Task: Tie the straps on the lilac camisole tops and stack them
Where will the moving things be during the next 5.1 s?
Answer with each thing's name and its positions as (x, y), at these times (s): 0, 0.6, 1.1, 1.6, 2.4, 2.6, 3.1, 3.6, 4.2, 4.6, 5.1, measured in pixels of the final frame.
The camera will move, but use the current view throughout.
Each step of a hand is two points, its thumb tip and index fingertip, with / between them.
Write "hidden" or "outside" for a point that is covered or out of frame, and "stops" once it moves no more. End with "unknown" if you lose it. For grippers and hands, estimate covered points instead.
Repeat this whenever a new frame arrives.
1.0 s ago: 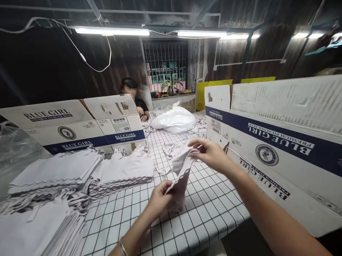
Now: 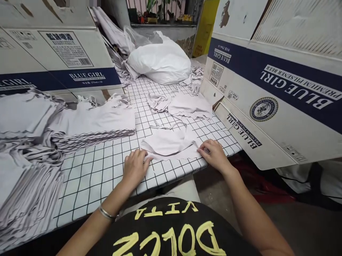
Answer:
lilac camisole top: (170, 144) (171, 144) (178, 141) (176, 97) (175, 150) (177, 151) (174, 154) (170, 155) (166, 149) (171, 152) (169, 156)
left hand: (151, 158)/(146, 156) (147, 156)/(149, 154) (159, 155)/(159, 151) (130, 74)/(135, 82) (147, 176)/(156, 170) (147, 174)/(154, 170) (159, 175)/(163, 165) (169, 181)/(175, 161) (164, 160)/(173, 154) (149, 136)/(155, 137) (157, 131)/(166, 132)
right hand: (198, 151)/(199, 151) (196, 149)/(200, 153) (213, 135)/(218, 139) (219, 85)/(223, 85) (208, 156)/(210, 153) (213, 156)/(211, 153) (180, 134)/(184, 139) unknown

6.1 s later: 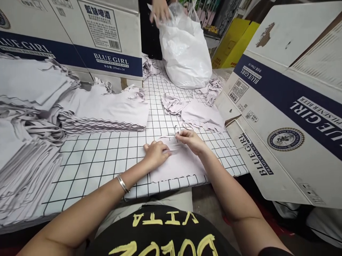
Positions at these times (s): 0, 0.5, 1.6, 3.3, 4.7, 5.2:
lilac camisole top: (178, 162) (178, 163) (178, 160) (187, 153) (175, 169) (171, 170)
left hand: (171, 152)/(169, 154) (171, 152)/(170, 154) (169, 180)/(171, 169) (205, 115)/(205, 118) (190, 157)/(184, 153) (187, 160)/(184, 161)
right hand: (176, 137)/(179, 138) (170, 147)/(172, 148) (168, 129)/(170, 128) (175, 170)/(173, 156) (206, 146)/(207, 146) (191, 156)/(193, 153)

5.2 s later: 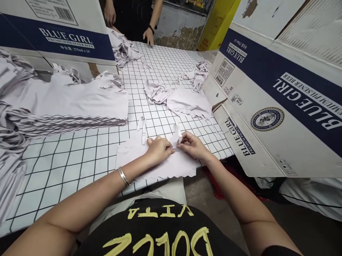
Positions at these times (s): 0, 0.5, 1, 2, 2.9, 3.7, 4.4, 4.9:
lilac camisole top: (159, 162) (158, 163) (158, 159) (85, 95) (82, 98) stops
lilac camisole top: (157, 92) (157, 92) (157, 92) (157, 92) (158, 87) (168, 143) (170, 140) (170, 141)
left hand: (175, 150)/(172, 151) (176, 149)/(171, 153) (135, 159)/(128, 156) (43, 89)/(42, 87) (145, 83)/(138, 69) (153, 140)/(153, 136) (154, 135)/(150, 128) (152, 153)/(149, 153)
right hand: (178, 146)/(180, 142) (177, 147)/(179, 145) (189, 150)/(197, 149) (119, 96)/(124, 97) (157, 68)/(155, 66) (187, 138)/(187, 136) (190, 139)/(194, 129) (192, 156)/(196, 149)

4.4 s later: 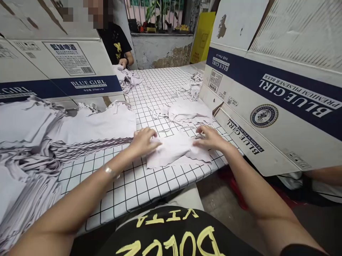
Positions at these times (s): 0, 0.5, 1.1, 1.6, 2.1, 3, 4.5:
lilac camisole top: (176, 149) (177, 150) (176, 150) (174, 147) (180, 97) (169, 159) (172, 158)
left hand: (160, 147)/(156, 141) (161, 164)/(159, 163) (152, 156)/(151, 156) (144, 147)/(144, 151) (138, 102)/(139, 100) (152, 189)/(150, 168) (169, 112)/(172, 111)
right hand: (194, 146)/(197, 136) (200, 162)/(203, 155) (196, 162)/(204, 153) (207, 145)/(204, 143) (236, 63)/(233, 84) (191, 178)/(184, 160) (177, 121)/(171, 124)

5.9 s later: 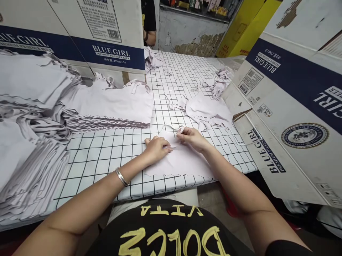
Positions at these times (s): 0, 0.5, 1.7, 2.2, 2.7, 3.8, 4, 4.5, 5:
lilac camisole top: (179, 159) (178, 160) (178, 159) (178, 160) (181, 159) (175, 157) (175, 161) (182, 166) (181, 163)
left hand: (172, 149)/(170, 150) (172, 148)/(168, 151) (166, 149)/(164, 143) (160, 187)/(168, 167) (168, 183)/(178, 161) (211, 140)/(220, 152) (216, 147)/(219, 151) (211, 140)/(203, 143) (193, 155)/(191, 154)
right hand: (177, 135)/(178, 135) (169, 145)/(171, 145) (169, 142)/(171, 140) (161, 117)/(162, 116) (211, 141)/(208, 135) (221, 171)/(214, 161) (223, 169)/(221, 164) (215, 166)/(210, 168) (207, 141)/(208, 138)

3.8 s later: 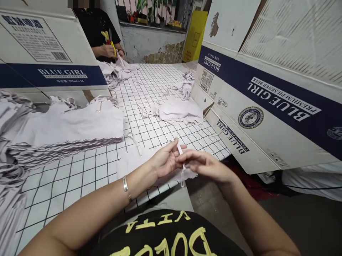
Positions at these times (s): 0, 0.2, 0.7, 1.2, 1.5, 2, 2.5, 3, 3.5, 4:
lilac camisole top: (147, 165) (150, 169) (160, 171) (160, 168) (160, 170) (159, 170) (159, 170) (158, 171) (157, 168) (158, 165)
left hand: (179, 140)/(189, 148) (185, 144)/(188, 147) (182, 139)/(177, 144) (172, 157)/(170, 157) (173, 157)/(169, 159) (172, 156)/(168, 159) (172, 156)/(168, 159) (172, 156)/(167, 160) (171, 171)/(173, 163) (130, 173)/(124, 174)
right hand: (188, 167)/(182, 159) (193, 164)/(192, 159) (187, 163)/(186, 166) (178, 141)/(180, 138) (169, 151)/(174, 145) (168, 154)/(172, 150) (168, 153)/(173, 150) (169, 154)/(173, 150) (170, 148)/(170, 148) (182, 150)/(191, 149)

